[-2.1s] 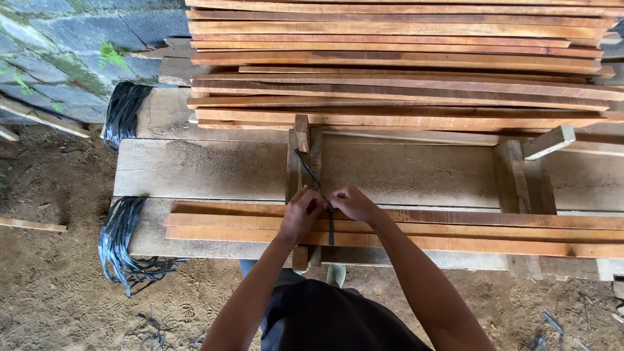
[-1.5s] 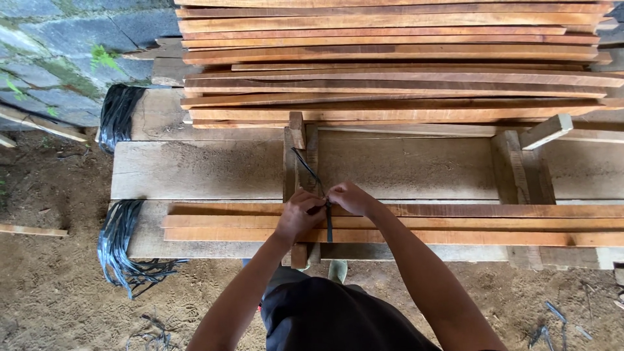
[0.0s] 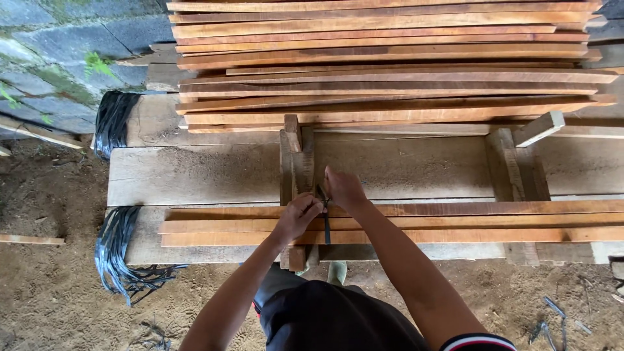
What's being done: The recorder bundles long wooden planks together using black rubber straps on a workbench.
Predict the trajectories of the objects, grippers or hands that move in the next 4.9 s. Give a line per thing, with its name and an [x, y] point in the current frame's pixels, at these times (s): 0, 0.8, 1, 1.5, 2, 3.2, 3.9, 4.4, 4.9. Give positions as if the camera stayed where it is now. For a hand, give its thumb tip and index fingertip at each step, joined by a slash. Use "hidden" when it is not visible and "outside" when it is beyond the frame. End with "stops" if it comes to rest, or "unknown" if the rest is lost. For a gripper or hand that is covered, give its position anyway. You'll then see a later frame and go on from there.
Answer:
bundle of long wooden planks: [429, 223] [429, 223] [429, 223] [431, 223] [420, 225] [388, 244] [407, 240] [396, 237] [393, 242]
black rubber strap: [326, 207] [327, 210] [326, 209] [321, 219] stops
left hand: [320, 206]/[320, 212] [319, 208]/[313, 221] [312, 205]/[313, 215] [265, 199]/[254, 213] [253, 199]/[242, 218] [179, 210]/[183, 203] [145, 218]/[165, 197] [170, 206]/[178, 189] [177, 204]/[192, 193]
right hand: [325, 180]/[331, 181] [328, 182]/[332, 182] [330, 180]/[336, 177] [352, 192]/[371, 214] [349, 194]/[371, 212] [235, 215]/[250, 194] [234, 216]/[253, 205] [227, 215]/[253, 205] [199, 223]/[227, 212]

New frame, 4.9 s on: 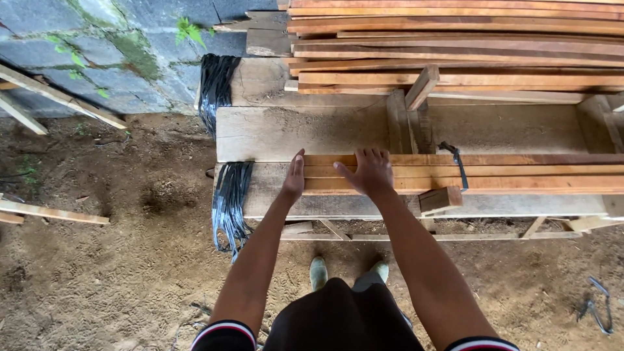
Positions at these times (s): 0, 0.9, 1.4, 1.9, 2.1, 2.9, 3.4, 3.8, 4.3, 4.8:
bundle of long wooden planks: [541, 174] [537, 175] [558, 179] [558, 179] [558, 179] [558, 179] [558, 179] [519, 176] stops
black rubber strap: hidden [232, 182] [292, 195] [442, 163] [495, 174] [551, 146] [600, 146] [578, 148] [584, 149] [597, 145]
left hand: [300, 156]/[305, 149] [245, 166]/[242, 169] [302, 140]/[302, 142] [436, 149]/[433, 140] [474, 156]/[470, 152] [524, 141]/[520, 139] [533, 141]/[505, 140] [555, 162]/[535, 154] [566, 198]/[554, 156] [568, 199]/[556, 158]
right hand: [336, 167]/[359, 159] [336, 166]/[357, 157] [343, 169]/[348, 156] [455, 177]/[453, 183] [521, 193]/[515, 201] [574, 161]/[568, 150] [607, 157]/[604, 152] [579, 152]/[580, 146] [589, 151]/[584, 156] [601, 149]/[597, 155]

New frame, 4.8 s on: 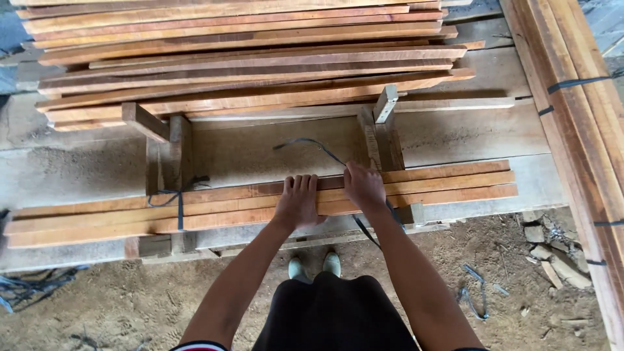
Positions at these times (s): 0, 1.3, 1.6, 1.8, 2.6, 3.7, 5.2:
black rubber strap: [346, 167] [345, 166] [346, 171] [345, 173] [350, 173] [368, 186] [369, 172]
left hand: [324, 222]/[314, 181] [319, 221]/[333, 200] [332, 238]/[335, 235] [341, 225]/[342, 215] [348, 227]/[359, 216] [365, 204]/[372, 199] [374, 162]/[369, 171]
right hand: [347, 171]/[349, 176] [347, 165]/[345, 163] [348, 165]/[346, 171] [349, 166]/[350, 175] [348, 167]/[349, 168] [371, 170]/[370, 172] [364, 154]/[360, 160]

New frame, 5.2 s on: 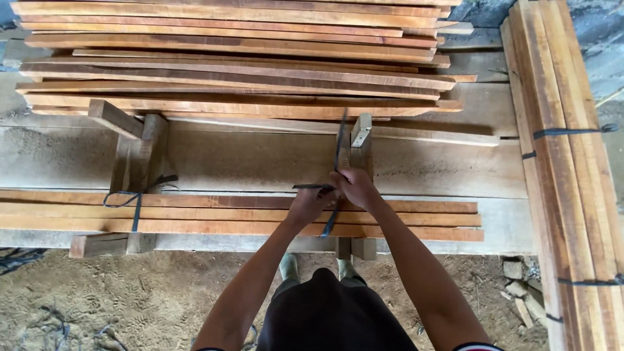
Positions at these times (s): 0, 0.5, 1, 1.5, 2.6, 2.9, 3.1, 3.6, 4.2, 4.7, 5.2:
left hand: [338, 188]/[333, 196] [329, 190]/[330, 188] [335, 183]/[333, 184] [333, 182]/[330, 180] [339, 192]/[338, 195] [336, 192]/[336, 196] [334, 191]/[333, 199] [334, 189]/[332, 205] [332, 174]/[330, 177] [323, 177]/[324, 176] [341, 191]/[336, 184]
right hand: [337, 175]/[334, 179] [337, 165]/[334, 173] [345, 170]/[339, 178] [345, 172]/[338, 174] [344, 178]/[339, 186] [340, 184]/[350, 197] [342, 185]/[353, 201] [337, 188]/[342, 199] [333, 190]/[332, 190] [342, 179]/[345, 186] [333, 166]/[337, 173]

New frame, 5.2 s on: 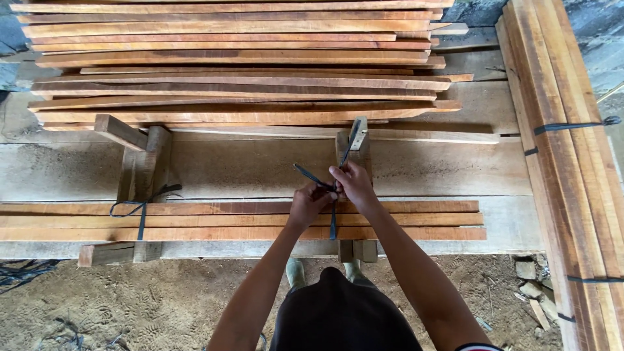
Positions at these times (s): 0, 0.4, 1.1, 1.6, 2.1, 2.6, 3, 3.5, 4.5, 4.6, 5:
left hand: [339, 193]/[334, 186] [334, 190]/[331, 189] [334, 190]/[333, 195] [329, 187]/[330, 192] [337, 193]/[333, 206] [327, 182]/[331, 184] [330, 187]/[337, 204] [331, 199]/[331, 219] [317, 193]/[326, 204] [315, 197]/[325, 201] [326, 191]/[334, 202]
right hand: [331, 169]/[335, 176] [335, 192]/[336, 191] [336, 170]/[343, 173] [339, 191]/[340, 190] [337, 174]/[340, 179] [341, 164]/[338, 171] [340, 163]/[346, 168] [325, 163]/[330, 175] [309, 173]/[319, 183] [315, 169]/[319, 180] [340, 172]/[343, 180]

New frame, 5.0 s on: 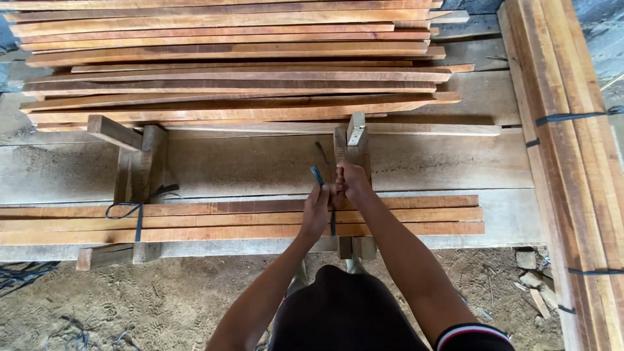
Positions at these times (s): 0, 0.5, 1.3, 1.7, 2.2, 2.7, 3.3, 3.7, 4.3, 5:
left hand: [325, 182]/[333, 194] [329, 187]/[336, 203] [325, 189]/[332, 200] [329, 195]/[335, 210] [330, 193]/[337, 204] [327, 196]/[332, 210] [327, 191]/[333, 203] [325, 183]/[331, 195] [328, 196]/[333, 209] [321, 189]/[326, 199]
right hand: [339, 164]/[342, 172] [318, 166]/[324, 176] [330, 161]/[331, 175] [325, 161]/[330, 176] [310, 174]/[316, 175] [322, 161]/[328, 177] [308, 175]/[314, 179] [317, 164]/[320, 178] [312, 171]/[319, 183] [314, 171]/[322, 180]

